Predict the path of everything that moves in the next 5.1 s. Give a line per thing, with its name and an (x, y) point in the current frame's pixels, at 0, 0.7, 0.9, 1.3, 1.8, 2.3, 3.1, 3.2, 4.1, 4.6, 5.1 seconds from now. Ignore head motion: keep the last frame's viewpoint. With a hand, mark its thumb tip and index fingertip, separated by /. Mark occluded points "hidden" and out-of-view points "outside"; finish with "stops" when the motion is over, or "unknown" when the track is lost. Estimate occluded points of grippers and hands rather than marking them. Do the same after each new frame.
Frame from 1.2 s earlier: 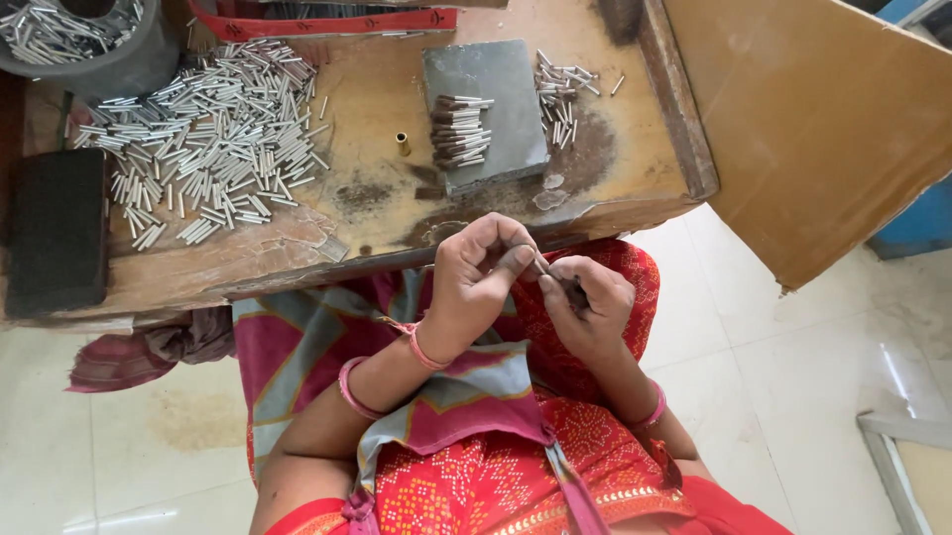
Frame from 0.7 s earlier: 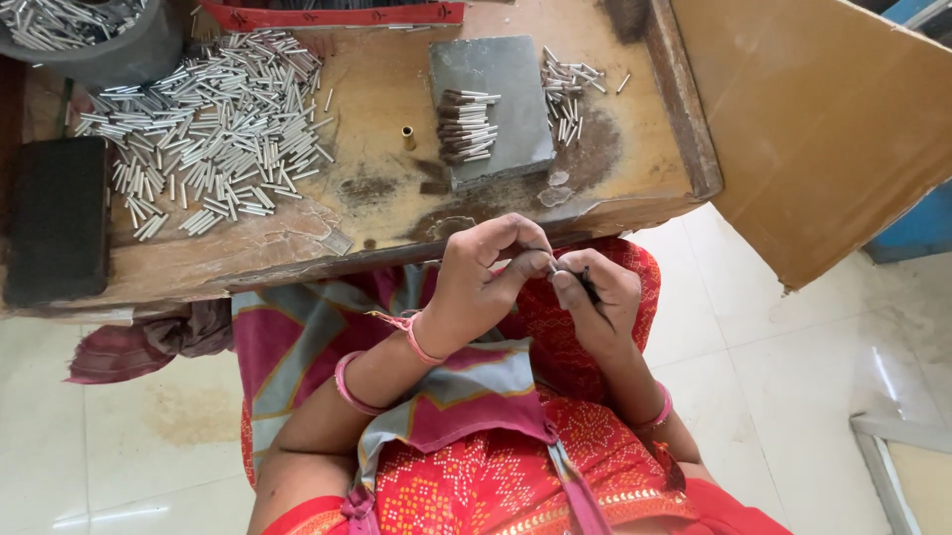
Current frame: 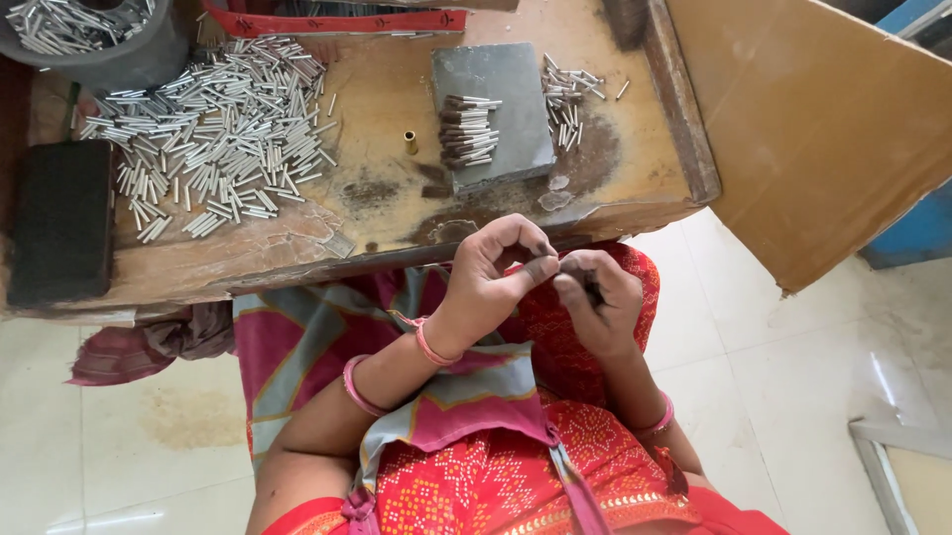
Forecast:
metal ferrule with brown bristles: (547, 256) (536, 205) hidden hidden hidden hidden hidden hidden hidden hidden hidden
metal ferrule with brown bristles: hidden hidden (596, 122) (574, 153) (566, 197) (574, 225) (572, 251) (574, 258) (562, 265) stops
dark tuft of loose bristles: (592, 291) (607, 226) (611, 208) (619, 172) hidden hidden (599, 283) (602, 284) (597, 291) stops
left hand: (552, 263)/(540, 256) (514, 214)/(525, 202) (485, 134)/(487, 123) (551, 160)/(550, 143) (559, 186)/(561, 186) (565, 215)/(560, 210) (544, 235)/(551, 227) (561, 261)/(569, 249) (552, 253)/(551, 251) (558, 268)/(555, 259) (559, 266)/(551, 259)
right hand: (557, 278)/(562, 268) (596, 191)/(592, 199) (584, 130)/(600, 120) (590, 163)/(597, 162) (584, 212)/(577, 185) (585, 236)/(583, 191) (574, 265)/(564, 247) (575, 267)/(579, 261) (564, 273)/(577, 276) (563, 282)/(571, 278) (570, 279)/(573, 274)

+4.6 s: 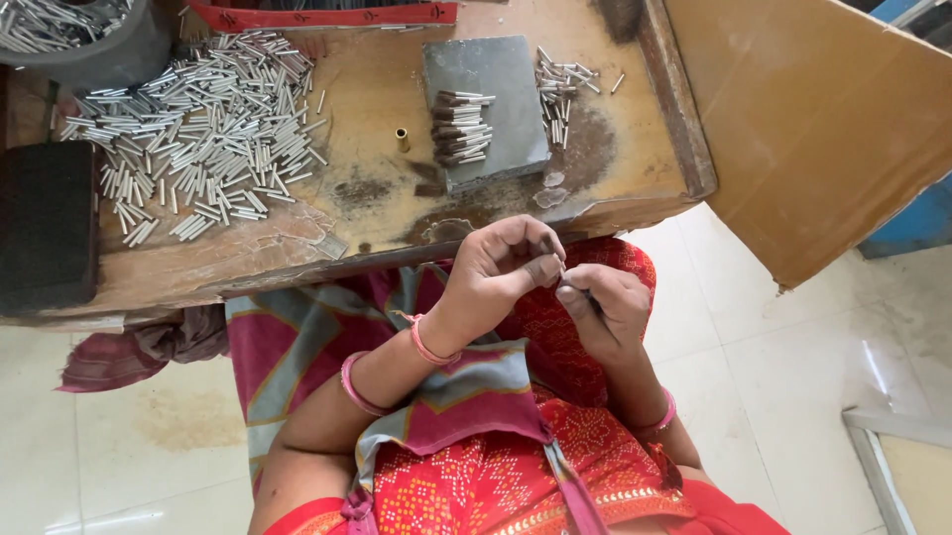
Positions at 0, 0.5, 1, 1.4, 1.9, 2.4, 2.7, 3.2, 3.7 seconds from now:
metal ferrule with brown bristles: (561, 270) (558, 269) (503, 159) hidden hidden hidden hidden hidden hidden
metal ferrule with brown bristles: hidden hidden hidden (578, 155) (580, 139) (573, 201) (570, 245) (575, 252) (565, 262)
dark tuft of loose bristles: (593, 302) (594, 298) hidden hidden hidden hidden hidden (600, 283) (601, 284)
left hand: (557, 268)/(554, 259) (558, 267)/(550, 260) (496, 163)/(495, 157) (511, 137)/(512, 127) (570, 124)/(569, 131) (570, 185)/(562, 187) (560, 226)/(558, 225) (558, 243)/(559, 235) (556, 250)/(555, 241)
right hand: (562, 283)/(570, 278) (568, 279)/(572, 274) (583, 127)/(593, 138) (582, 159)/(595, 159) (599, 165)/(585, 143) (587, 209)/(584, 166) (577, 248)/(574, 208) (571, 264)/(564, 246) (567, 270)/(577, 272)

